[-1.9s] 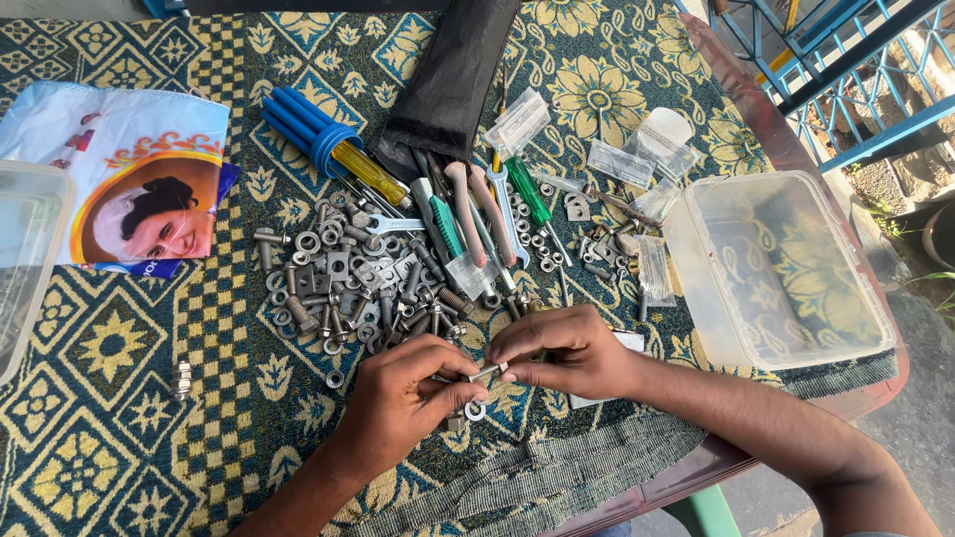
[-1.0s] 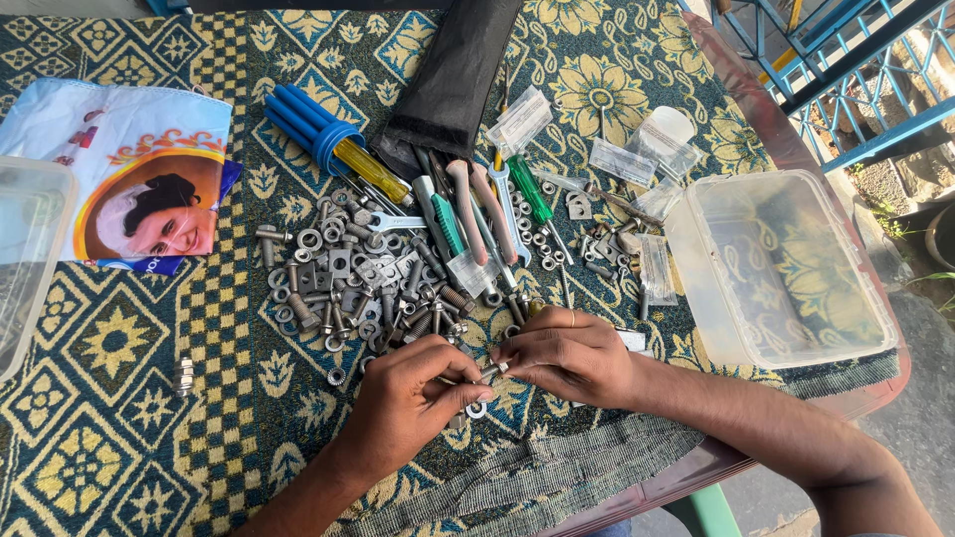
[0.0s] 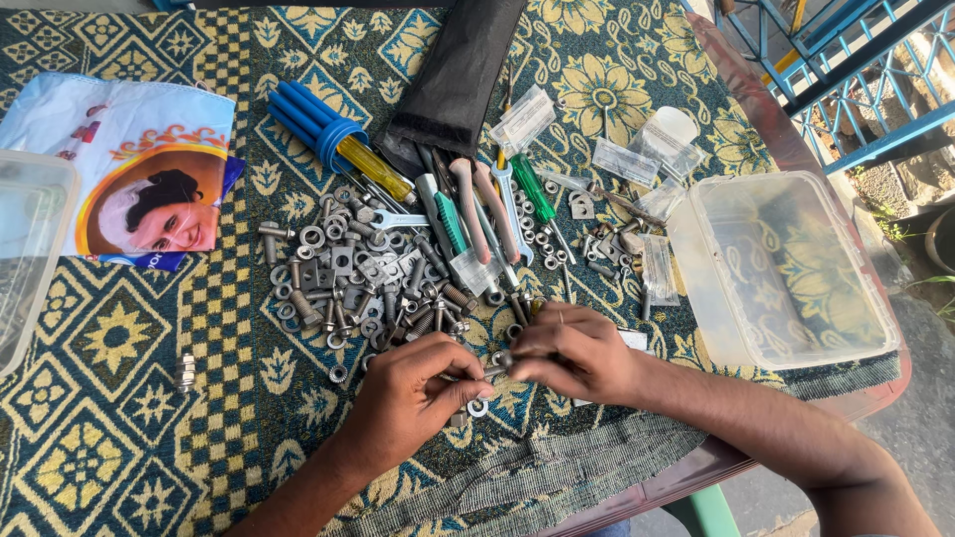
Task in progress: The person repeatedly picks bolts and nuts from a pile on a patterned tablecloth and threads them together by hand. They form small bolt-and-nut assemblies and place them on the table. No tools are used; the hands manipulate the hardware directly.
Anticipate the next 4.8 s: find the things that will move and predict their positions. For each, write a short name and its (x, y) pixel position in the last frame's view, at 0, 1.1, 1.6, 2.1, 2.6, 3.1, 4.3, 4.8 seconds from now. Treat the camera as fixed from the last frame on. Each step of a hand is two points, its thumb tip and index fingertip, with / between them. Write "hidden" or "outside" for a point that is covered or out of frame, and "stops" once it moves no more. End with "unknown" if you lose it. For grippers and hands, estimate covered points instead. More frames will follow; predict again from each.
right hand: (516, 381)/(519, 351) (516, 355)/(512, 338) (510, 371)/(503, 348) (516, 356)/(507, 352) (516, 363)/(503, 349) (518, 375)/(509, 349) (515, 379)/(526, 361) (514, 382)/(530, 370)

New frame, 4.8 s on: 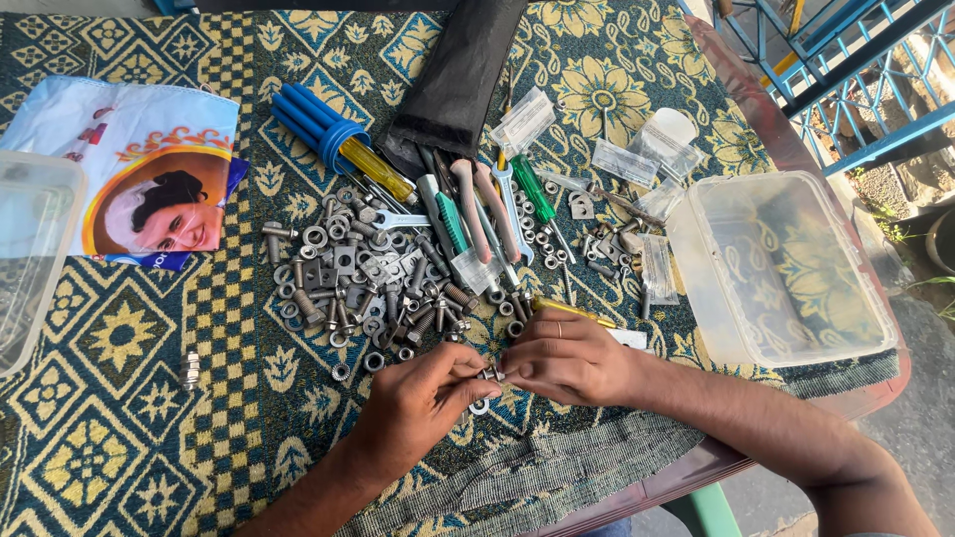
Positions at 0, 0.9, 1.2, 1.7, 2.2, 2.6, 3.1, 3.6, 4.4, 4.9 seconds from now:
steel bolt: (491, 373) (497, 371) (512, 377) (509, 370) (492, 375) (556, 371) (519, 378) (479, 355) (498, 376) (495, 377)
steel hex nut: (497, 373) (499, 371) (509, 377) (503, 370) (532, 370) (555, 371) (519, 378) (472, 358) (491, 379) (490, 378)
left hand: (491, 387)/(474, 366) (486, 390)/(485, 380) (486, 388)/(477, 379) (483, 382)/(474, 376) (482, 379)/(474, 377) (481, 383)/(485, 366) (500, 403)/(498, 369) (477, 372)/(478, 347) (494, 394)/(489, 367) (494, 393)/(486, 369)
right hand: (516, 384)/(532, 372) (522, 385)/(521, 368) (526, 378)/(533, 337) (518, 383)/(541, 354) (518, 380)/(524, 339) (543, 392)/(528, 365) (536, 385)/(527, 368) (555, 355)/(549, 340) (522, 374)/(511, 359) (524, 379)/(517, 365)

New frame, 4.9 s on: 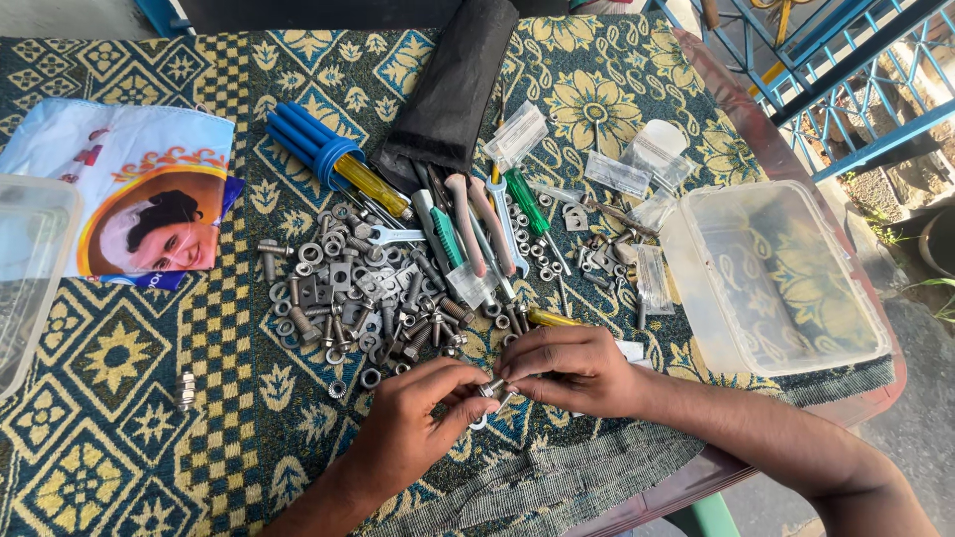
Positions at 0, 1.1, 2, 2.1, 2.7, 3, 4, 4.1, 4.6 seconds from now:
steel bolt: (492, 388) (493, 387) (492, 388) (490, 387) (496, 396) (487, 384) (469, 367) (470, 367) (484, 377)
steel hex nut: (488, 389) (489, 389) (488, 390) (485, 388) (493, 396) (482, 384) (465, 369) (465, 369) (480, 380)
steel hex nut: (503, 383) (505, 383) (498, 387) (496, 386) (502, 395) (490, 382) (472, 366) (473, 366) (485, 377)
left hand: (492, 405)/(483, 381) (490, 403)/(479, 385) (492, 406)/(479, 386) (491, 404)/(477, 386) (500, 410)/(487, 392) (488, 396)/(488, 374) (474, 382)/(473, 353) (474, 381)/(473, 355) (487, 397)/(484, 365)
right hand: (522, 390)/(514, 376) (522, 388)/(529, 349) (509, 397)/(502, 366) (509, 394)/(503, 375) (507, 390)/(502, 369) (510, 392)/(504, 373) (533, 341)/(501, 325) (533, 347)/(505, 330) (513, 364)/(502, 353)

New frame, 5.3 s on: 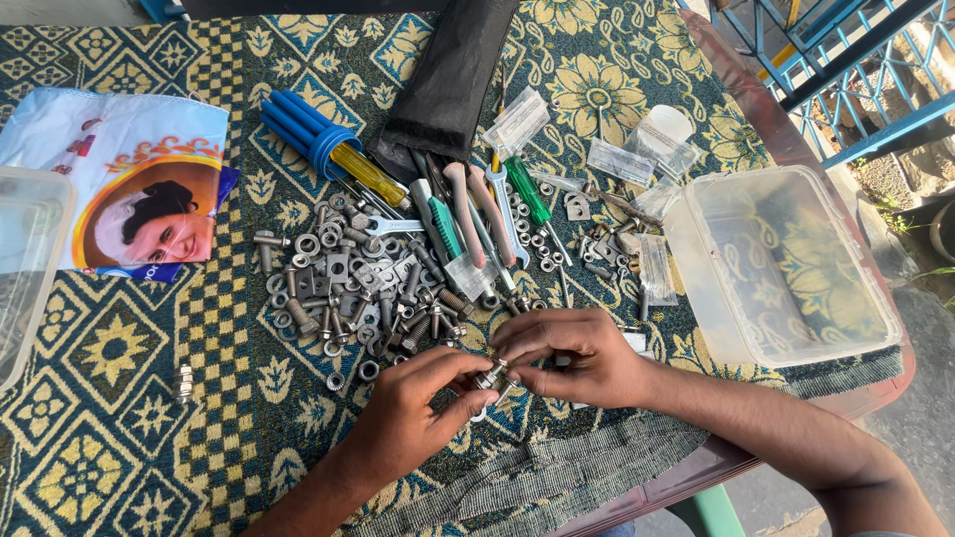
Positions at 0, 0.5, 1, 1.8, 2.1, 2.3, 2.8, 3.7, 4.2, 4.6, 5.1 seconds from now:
steel hex nut: (501, 364) (502, 367) (506, 363) (512, 357) (505, 369) (500, 369) (496, 370) (495, 371) (500, 384) (495, 376) (495, 375)
left hand: (493, 400)/(489, 367) (489, 397)/(483, 372) (478, 384)/(474, 363) (489, 396)/(485, 372) (490, 397)/(485, 371) (488, 395)/(484, 371) (489, 395)/(483, 371) (486, 389)/(487, 379) (495, 400)/(485, 380) (486, 393)/(483, 375) (485, 393)/(482, 379)

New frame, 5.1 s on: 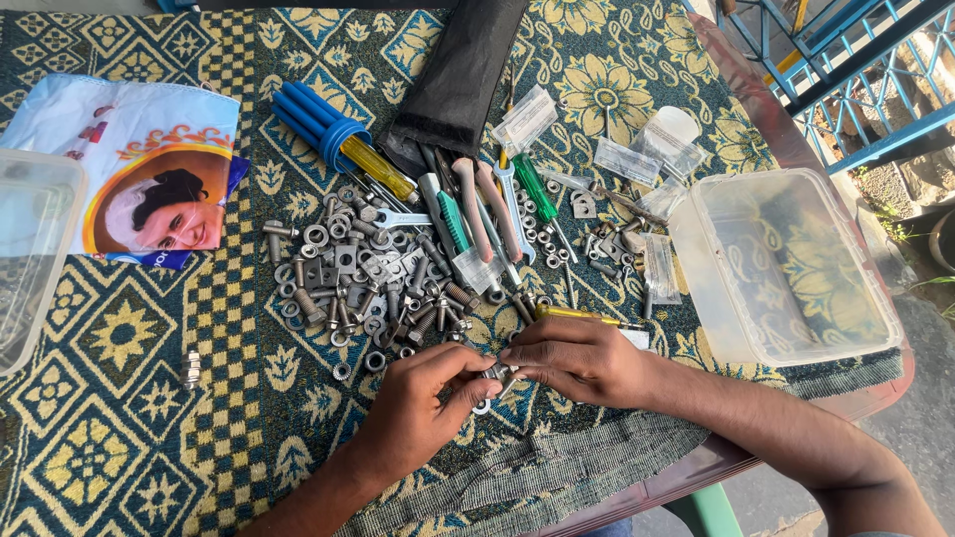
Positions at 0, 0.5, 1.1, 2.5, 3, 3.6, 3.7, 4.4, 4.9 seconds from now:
steel bolt: (495, 371) (499, 374) (495, 379) (475, 359) (485, 359) (494, 356) (481, 349) (496, 372) (489, 366)
left hand: (493, 386)/(489, 372) (497, 382)/(497, 383) (496, 391)/(493, 389) (481, 370)/(480, 350) (490, 373)/(483, 355) (495, 372)/(487, 354) (489, 364)/(479, 349) (501, 385)/(491, 367) (494, 379)/(487, 363)
right hand: (528, 378)/(507, 357) (529, 377)/(516, 360) (528, 384)/(511, 366) (558, 277)/(551, 251) (522, 356)/(517, 340) (518, 342)/(511, 331) (522, 368)/(517, 357) (578, 432)/(571, 415) (528, 363)/(517, 358)

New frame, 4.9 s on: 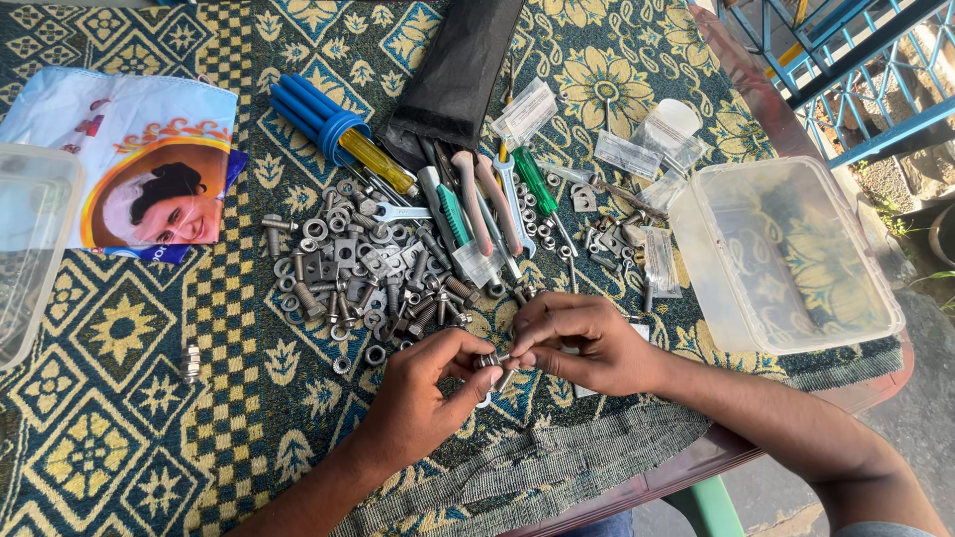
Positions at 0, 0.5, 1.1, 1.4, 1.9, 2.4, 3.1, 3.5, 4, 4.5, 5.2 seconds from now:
steel bolt: (489, 361) (495, 363) (498, 366) (499, 366) (495, 371) (498, 374) (501, 376) (502, 373) (133, 324) (173, 371) (174, 376)
steel hex nut: (483, 362) (489, 364) (490, 367) (490, 368) hidden hidden hidden hidden hidden (173, 378) (174, 382)
steel hex nut: (489, 361) (497, 363) (498, 366) (497, 366) hidden hidden hidden hidden hidden (173, 371) (174, 376)
steel hex nut: (495, 359) (503, 360) (504, 364) (505, 365) hidden hidden hidden hidden hidden hidden (174, 370)
steel hex nut: (510, 358) (515, 357) (513, 363) (514, 362) (509, 368) (510, 370) (511, 373) (510, 370) (149, 315) (174, 360) (174, 363)
left hand: (494, 374)/(487, 358) (496, 377)/(491, 361) (499, 381)/(491, 366) (500, 379)/(491, 363) (498, 383)/(487, 369) (502, 388)/(489, 375) (504, 392)/(490, 385) (500, 390)/(486, 383) (147, 334)/(156, 283) (172, 357)/(173, 348) (362, 311)/(374, 284)
right hand: (529, 358)/(517, 353) (523, 369)/(515, 350) (526, 371)/(516, 350) (532, 387)/(524, 336) (528, 349)/(519, 321) (527, 379)/(526, 337) (518, 386)/(513, 367) (516, 385)/(513, 366) (514, 377)/(508, 362) (514, 379)/(509, 364) (519, 361)/(513, 341)

